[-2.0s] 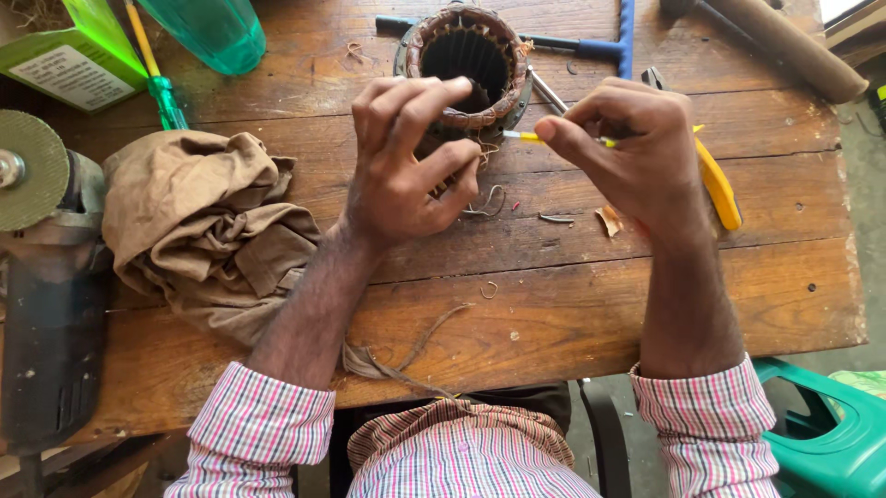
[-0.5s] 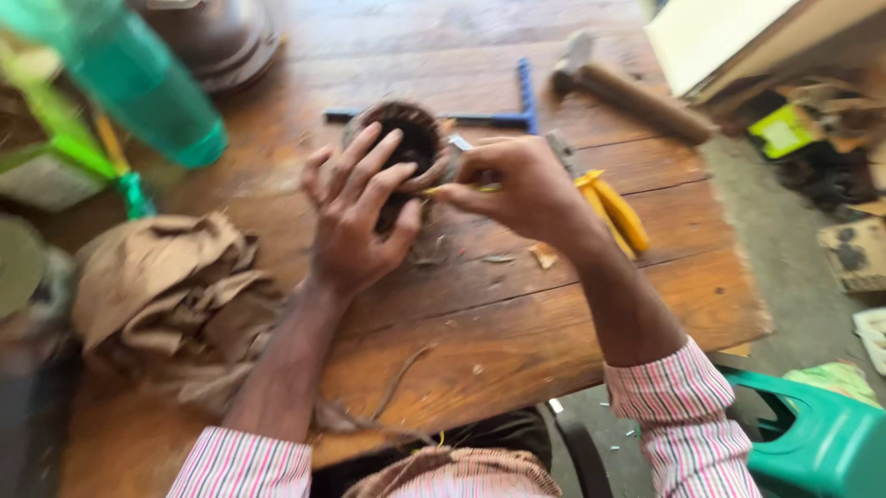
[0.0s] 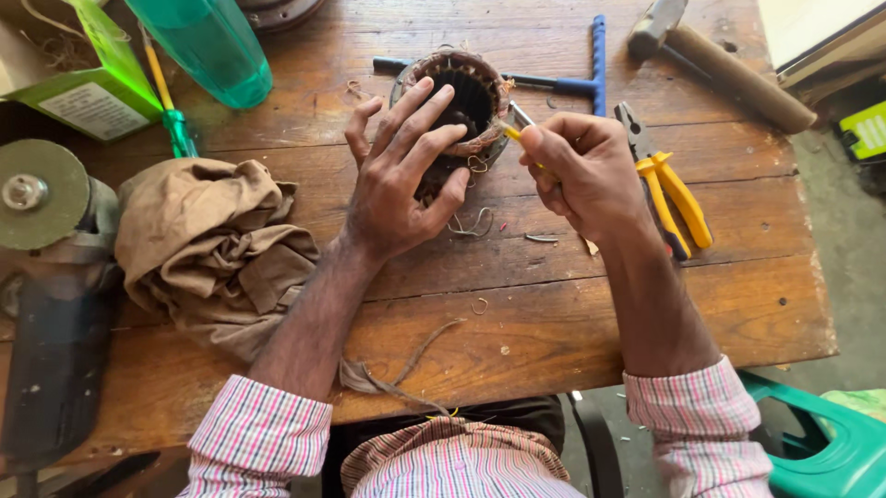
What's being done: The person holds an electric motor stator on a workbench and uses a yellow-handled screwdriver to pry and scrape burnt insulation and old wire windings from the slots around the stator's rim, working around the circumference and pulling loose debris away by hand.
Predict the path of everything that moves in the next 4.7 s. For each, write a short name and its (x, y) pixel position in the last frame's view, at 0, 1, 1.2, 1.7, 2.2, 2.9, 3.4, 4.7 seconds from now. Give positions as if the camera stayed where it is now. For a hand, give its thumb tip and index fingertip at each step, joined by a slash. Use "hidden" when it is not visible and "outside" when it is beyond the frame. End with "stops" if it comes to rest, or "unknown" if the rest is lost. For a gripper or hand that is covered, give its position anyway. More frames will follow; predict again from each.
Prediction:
small yellow screwdriver: (541, 163) (623, 178) (625, 135) (547, 176) (521, 179) (521, 180) (526, 162) (536, 433)
electric motor stator: (453, 111) (453, 113) (452, 114) (450, 112) (453, 113) (457, 112) (458, 107) (466, 132)
thin copper wire strand: hidden (479, 126) (479, 126) (479, 126) (479, 126) (479, 126) (467, 146) hidden
left hand: (463, 172)/(461, 133) (451, 121)/(442, 119) (443, 125)/(436, 117) (307, 34)/(307, 48) (417, 133)/(410, 113) (431, 145)/(429, 115) (436, 169)/(443, 124) (469, 176)/(476, 147)
right hand: (532, 137)/(529, 163) (600, 163)/(579, 176) (571, 107)/(581, 125) (499, 170)/(511, 161) (489, 173)/(504, 165) (499, 176)/(516, 171) (498, 167)/(520, 153) (535, 473)/(532, 458)

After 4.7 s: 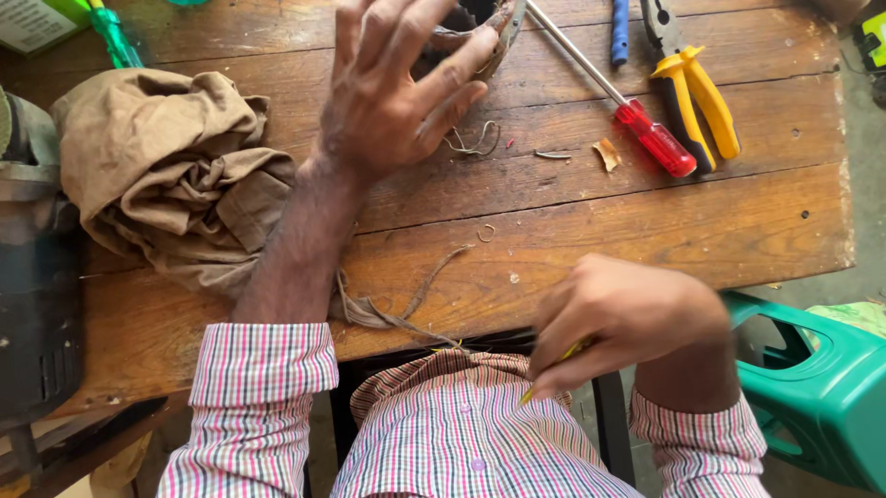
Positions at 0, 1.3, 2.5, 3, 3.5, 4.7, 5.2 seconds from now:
small yellow screwdriver: (568, 356) (521, 189) (521, 189) (521, 189) (521, 189) (529, 76) (486, 119)
electric motor stator: (464, 25) outside (468, 9) (471, 32) (462, 23) (463, 3) (459, 7)
thin copper wire strand: hidden (487, 57) (489, 94) (436, 102) (459, 114) hidden hidden
left hand: (469, 80)/(477, 42) (460, 68)/(464, 58) (475, 95)/(453, 5) (479, 92)/(455, 11) (461, 71)/(445, 46) (481, 69)/(444, 14) (482, 71)/(442, 18)
right hand: (552, 395)/(547, 381) (486, 79)/(503, 35) (637, 93)/(591, 124) (430, 167)/(404, 180) (529, 182)/(542, 146) (532, 93)/(580, 76) (481, 122)/(513, 118)

